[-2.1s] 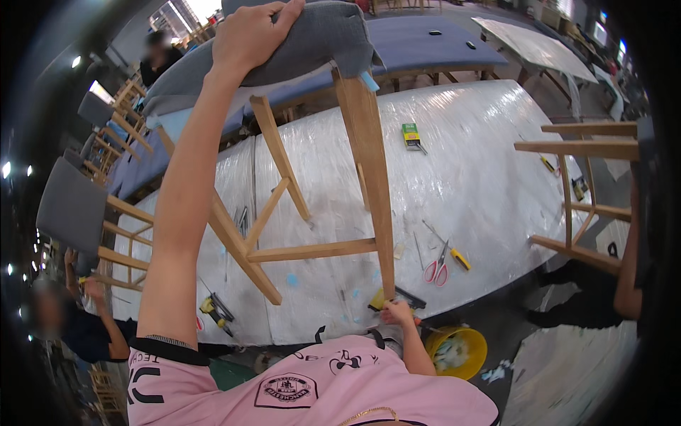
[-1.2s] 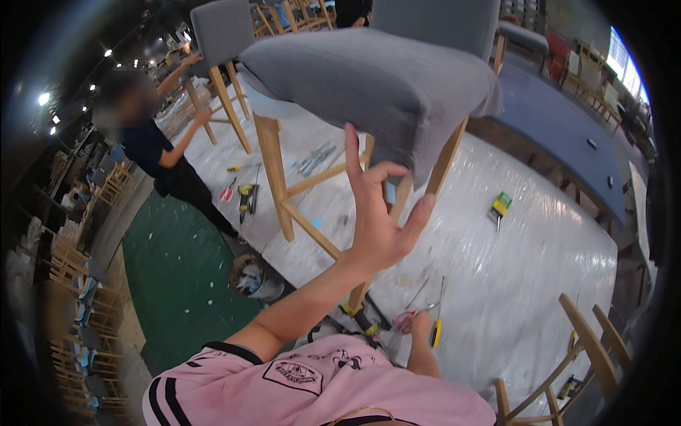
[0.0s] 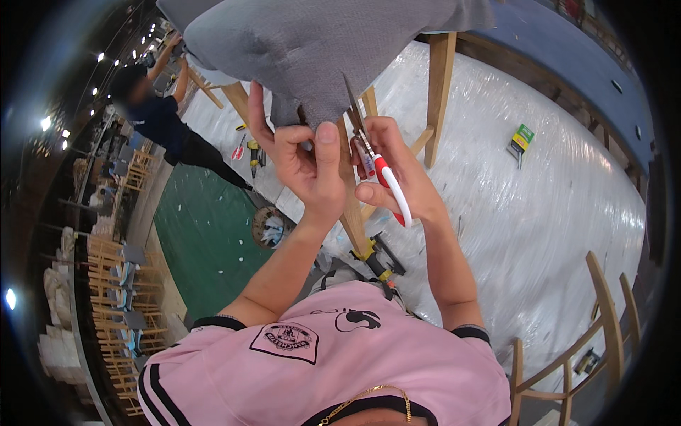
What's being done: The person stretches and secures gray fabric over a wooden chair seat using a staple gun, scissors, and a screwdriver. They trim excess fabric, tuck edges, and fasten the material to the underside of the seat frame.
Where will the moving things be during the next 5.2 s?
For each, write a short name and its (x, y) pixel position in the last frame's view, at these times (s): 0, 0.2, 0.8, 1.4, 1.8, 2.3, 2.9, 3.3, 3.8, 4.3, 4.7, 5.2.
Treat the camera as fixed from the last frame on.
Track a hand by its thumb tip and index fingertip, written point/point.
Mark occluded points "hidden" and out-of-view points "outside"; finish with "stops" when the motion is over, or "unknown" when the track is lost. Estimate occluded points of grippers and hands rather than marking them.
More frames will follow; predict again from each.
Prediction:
wooden chair with gray fabric seat: (340, 69) (339, 70) (351, 73) (348, 99) (348, 121) (282, 83) (239, 96) (239, 103) (238, 104) (241, 112) (243, 117) (254, 105)
red and white scissors: (375, 162) (374, 160) (375, 161) (462, 238) (467, 252) stops
left hand: (326, 125)/(317, 138) (326, 125)/(316, 136) (318, 124)/(311, 134) (325, 183)/(286, 154) (306, 244)/(309, 225) (213, 151)/(216, 142) (186, 162)/(172, 151) (179, 94)/(166, 68) (183, 115)/(168, 66) (180, 149)/(160, 78) (204, 109)/(177, 65) (202, 141)/(175, 74)
right hand: (358, 202)/(356, 133) (352, 205)/(358, 136) (349, 191)/(362, 153) (459, 239)/(467, 234) (417, 172)/(404, 175) (402, 145)/(397, 154) (207, 119)/(214, 121) (205, 123)/(212, 119) (203, 132)/(207, 125) (203, 142)/(208, 139) (215, 149)/(223, 147) (213, 142)/(216, 137)

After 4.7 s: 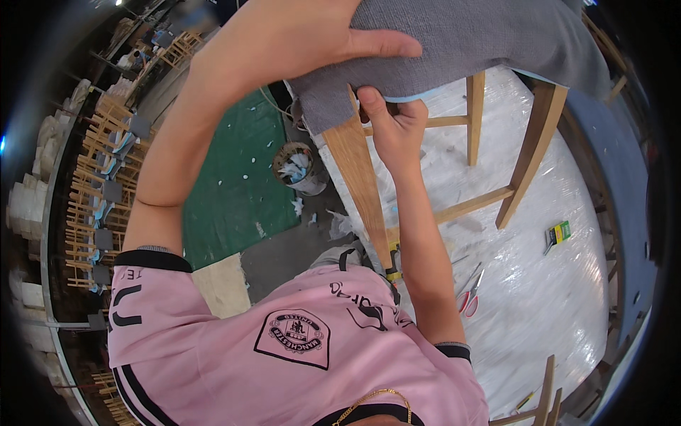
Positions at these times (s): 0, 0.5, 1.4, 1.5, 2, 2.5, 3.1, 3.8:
wooden chair with gray fabric seat: (438, 91) (455, 87) (455, 65) (457, 65) (455, 71) (444, 81) (440, 93) (461, 115)
yellow and black staple gun: (394, 261) (394, 261) (391, 253) (391, 253) (409, 259) (445, 308) (479, 247) (450, 181)
left hand: (428, 54)/outside (375, 78)/outside (341, 29)/outside (341, 29)/outside (341, 32)/outside (355, 44)/outside (354, 53)/outside (370, 90)/(439, 1)
right hand: (363, 91)/(363, 90) (357, 78)/(355, 71) (395, 261)/(377, 261) (396, 259)/(376, 259) (414, 265)/(408, 263) (437, 306)/(444, 295) (434, 219)/(466, 202) (394, 181)/(406, 147)

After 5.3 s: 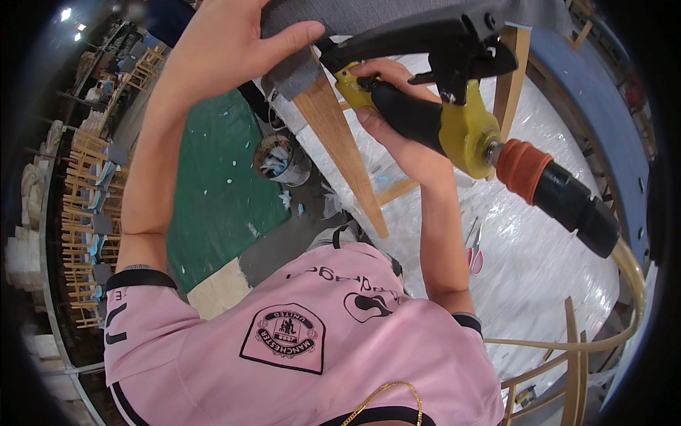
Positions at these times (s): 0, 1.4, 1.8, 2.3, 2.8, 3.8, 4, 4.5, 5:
wooden chair with gray fabric seat: (394, 32) (378, 41) (368, 30) (339, 34) (328, 25) (397, 24) (365, 47) (376, 30) (391, 15)
yellow and black staple gun: (431, 96) (428, 77) (433, 85) (461, 149) (463, 299) (444, 295) stops
left hand: (316, 27)/outside outside outside outside outside outside (275, 8)/outside (284, 38)/(217, 24) (317, 64)/(295, 51)
right hand: (362, 115)/(356, 79) (366, 101)/(356, 65) (365, 99)/(362, 60) (405, 148)/(420, 120) (459, 291)/(463, 287) (459, 248)/(456, 251) (455, 246)/(455, 251) (469, 251)/(480, 253) (481, 256)/(496, 262)

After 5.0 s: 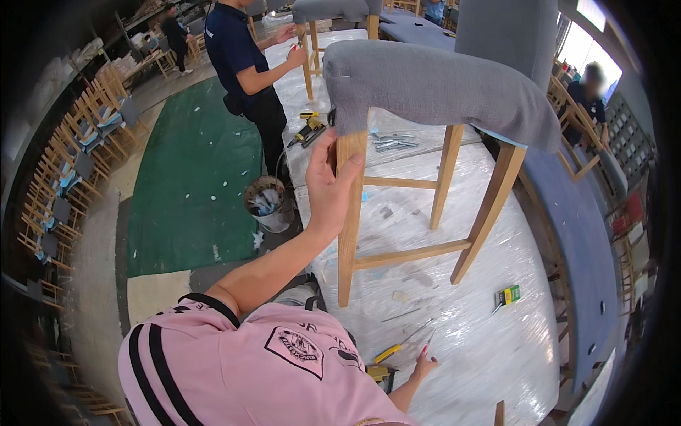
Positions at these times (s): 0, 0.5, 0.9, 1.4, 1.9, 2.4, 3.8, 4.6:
wooden chair with gray fabric seat: (426, 128) (427, 139) (426, 138) (420, 137) (414, 136) (404, 154) stops
red and white scissors: (426, 349) (512, 247) (469, 159) (459, 161) (450, 162) (430, 220) (351, 232) (365, 197)
small gray fabric scrap: hidden hidden hidden hidden hidden hidden (365, 188) (343, 156)
left hand: (358, 154)/(343, 132) (362, 131)/(370, 139) (366, 148)/(367, 150) (366, 163)/(367, 162) (373, 172)/(371, 169) (315, 158)/(319, 163) (357, 196)/(365, 204) (341, 155)/(347, 155)
right hand: (423, 349)/(436, 357) (496, 272)/(504, 238) (448, 188)/(453, 154) (433, 194)/(437, 159) (423, 200)/(428, 163) (401, 258)/(423, 214) (323, 235)/(400, 246) (353, 211)/(392, 200)

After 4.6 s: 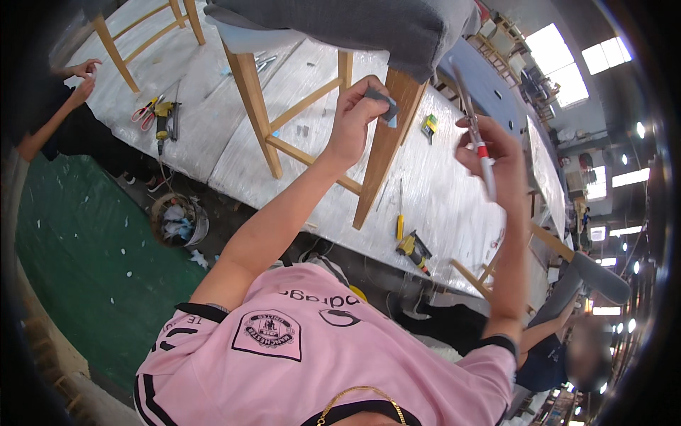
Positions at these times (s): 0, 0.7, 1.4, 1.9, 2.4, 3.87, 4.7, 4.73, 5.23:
wooden chair with gray fabric seat: (346, 59) (346, 59) (356, 44) (344, 47) (347, 44) hidden (370, 23) (371, 24) (404, 41)
red and white scissors: (478, 138) (422, 135) (395, 88) (390, 94) (373, 85) (443, 270) (453, 186) stops
yellow-handled screwdriver: (400, 215) (400, 215) (400, 215) (400, 215) (400, 215) (400, 215) (394, 215) (395, 214) (425, 133)
small gray fabric scrap: (383, 104) (375, 89) (369, 80) hidden hidden hidden hidden hidden hidden
left hand: (382, 104)/(385, 102) (359, 69)/(370, 77) (370, 76)/(381, 77) (362, 58)/(386, 62) (361, 54)/(395, 66) unknown
right hand: (447, 150)/(455, 125) (394, 122)/(407, 107) (372, 86)/(386, 81) (374, 96)/(393, 89) (377, 91)/(397, 83) (384, 292)/(387, 298) (390, 223)/(393, 218) (391, 221)/(393, 218) (430, 153)/(431, 133)

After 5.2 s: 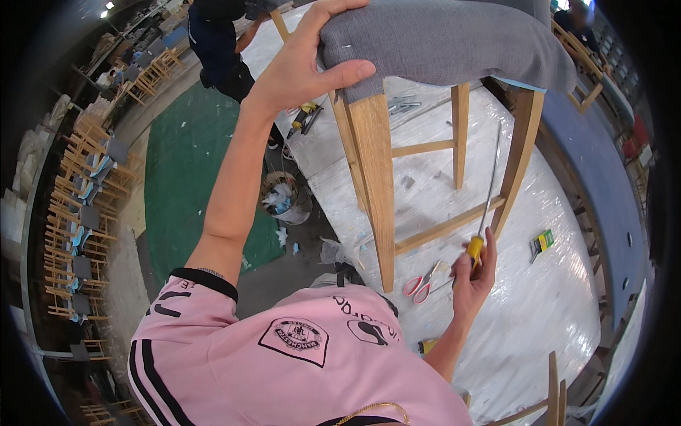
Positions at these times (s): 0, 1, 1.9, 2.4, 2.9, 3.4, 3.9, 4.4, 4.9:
wooden chair with gray fabric seat: (436, 91) (435, 123) (437, 123) (436, 124) (442, 122) (438, 126) (439, 119) stops
yellow-handled screwdriver: (482, 229) (426, 253) (439, 244) (434, 245) (414, 216) (426, 243) (417, 244) (416, 235) (401, 209)
left hand: (369, 72)/(364, 6) (350, 114)/(367, 17) (367, 103)/(358, 8) (365, 109)/(353, 10) (351, 125)/(350, 14) (349, 138)/(366, 29) (373, 63)/(366, 12) (368, 30)/(381, 8) (367, 44)/(377, 24)
right hand: (470, 253)/(491, 232) (428, 292)/(436, 272) (431, 283)/(439, 269) (426, 279)/(434, 267) (405, 246)/(411, 234) (423, 290)/(435, 275) (410, 287)/(427, 270) (410, 284)/(426, 268) (393, 248)/(408, 236)

